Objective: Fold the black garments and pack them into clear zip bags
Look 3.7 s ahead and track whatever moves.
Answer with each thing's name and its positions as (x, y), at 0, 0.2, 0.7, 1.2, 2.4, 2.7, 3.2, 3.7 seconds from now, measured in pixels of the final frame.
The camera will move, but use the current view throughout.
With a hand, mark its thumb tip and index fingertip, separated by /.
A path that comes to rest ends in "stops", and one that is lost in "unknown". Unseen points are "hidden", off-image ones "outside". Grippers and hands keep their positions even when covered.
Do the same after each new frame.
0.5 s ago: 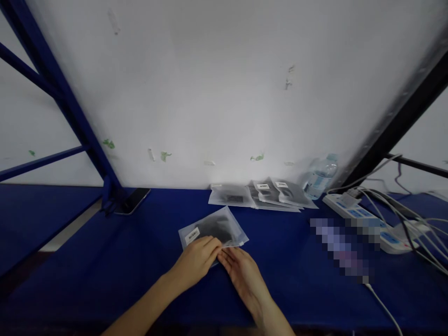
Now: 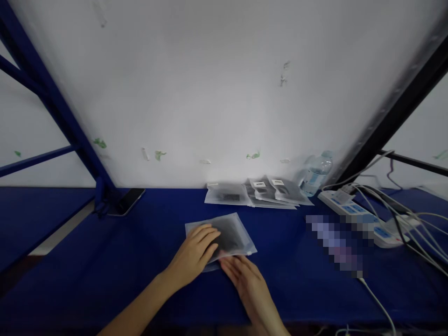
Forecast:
clear zip bag with barcode label: (220, 239) (220, 240) (219, 240) (219, 238) (212, 242) (212, 241) (207, 224) hidden
black garment: (223, 236) (224, 239) (223, 237) (222, 236) (213, 242) (214, 241) (208, 223) hidden
left hand: (216, 245)/(223, 237) (218, 254)/(229, 238) (234, 259)/(235, 246) (228, 261)/(231, 270) (183, 269)/(190, 274) (186, 268)/(187, 257) (181, 263)/(186, 242) (184, 269)/(189, 249)
right hand: (234, 255)/(227, 252) (252, 251)/(248, 255) (249, 241)/(252, 254) (252, 243)/(255, 257) (240, 246)/(246, 264) (241, 236)/(242, 250) (226, 213)/(230, 215) unknown

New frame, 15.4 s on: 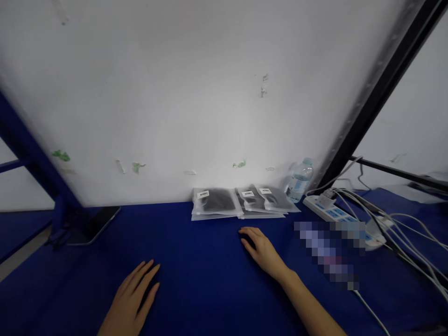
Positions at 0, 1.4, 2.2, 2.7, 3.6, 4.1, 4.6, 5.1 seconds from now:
clear zip bag with barcode label: (216, 202) (216, 202) (205, 228) (198, 260) (189, 277) (184, 274) (166, 261) (140, 230)
black garment: (218, 201) (218, 201) (207, 226) (202, 257) (193, 273) (188, 279) outside (175, 326)
left hand: (153, 285)/(159, 265) (154, 284)/(160, 266) (147, 282)/(154, 273) (181, 290)/(172, 311) (169, 310)/outside (175, 309)/outside (138, 258)/(143, 261) (127, 266)/(125, 258)
right hand: (243, 239)/(237, 233) (240, 232)/(238, 231) (208, 235)/(210, 240) (179, 295)/(182, 309) (230, 255)/(227, 273) (205, 289)/(189, 268) outside outside/(178, 311)

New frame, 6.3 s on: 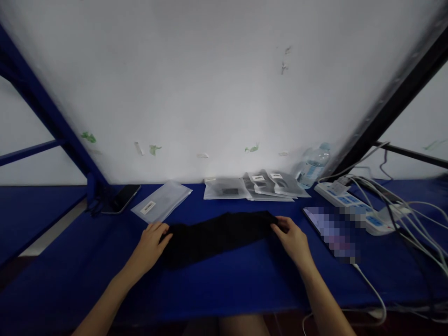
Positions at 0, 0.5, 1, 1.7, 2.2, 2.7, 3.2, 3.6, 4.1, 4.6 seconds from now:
black garment: (218, 237) (214, 237) (223, 263) (220, 255) (224, 251) (222, 248) stops
clear zip bag with dark printed patch: (226, 189) (226, 189) (226, 189) (226, 189) (226, 189) (226, 189) (226, 187) (220, 187) (214, 237) (220, 239)
left hand: (171, 233)/(169, 238) (162, 234)/(170, 226) (155, 331)/(179, 308) (171, 208)/(171, 196) unknown
right hand: (274, 220)/(274, 217) (260, 218)/(255, 217) (283, 274)/(274, 268) (242, 208)/(239, 204) (264, 211)/(261, 211) (249, 225)/(247, 214) (249, 198)/(245, 196) (242, 188)/(240, 187) (241, 232)/(238, 231) (249, 234)/(245, 233)

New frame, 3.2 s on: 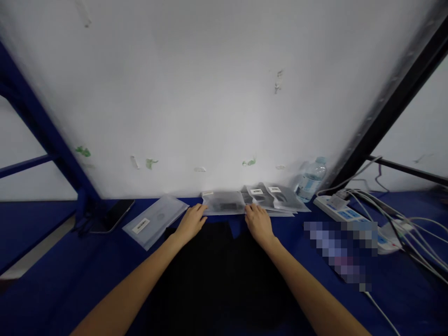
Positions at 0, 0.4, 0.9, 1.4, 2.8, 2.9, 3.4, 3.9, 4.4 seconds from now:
clear zip bag with dark printed patch: (224, 203) (218, 204) (212, 265) (218, 267) (212, 290) (211, 296) (196, 234) (159, 222) (158, 222)
black garment: hidden hidden hidden hidden (202, 313) (204, 314) (203, 297) (209, 291) (229, 271)
left hand: (205, 214)/(209, 210) (191, 204)/(195, 204) (192, 255)/(195, 237) (197, 260)/(204, 258) (180, 301)/(182, 313) (172, 294)/(170, 310) (168, 226)/(175, 227) (148, 238)/(146, 227) (202, 277)/(196, 260)
right hand: (248, 214)/(244, 212) (241, 205)/(239, 203) (242, 257)/(238, 255) (250, 259)/(246, 258) (218, 299)/(202, 288) (222, 298)/(205, 289) (228, 291)/(207, 277) (194, 327)/(199, 279) (262, 243)/(260, 239)

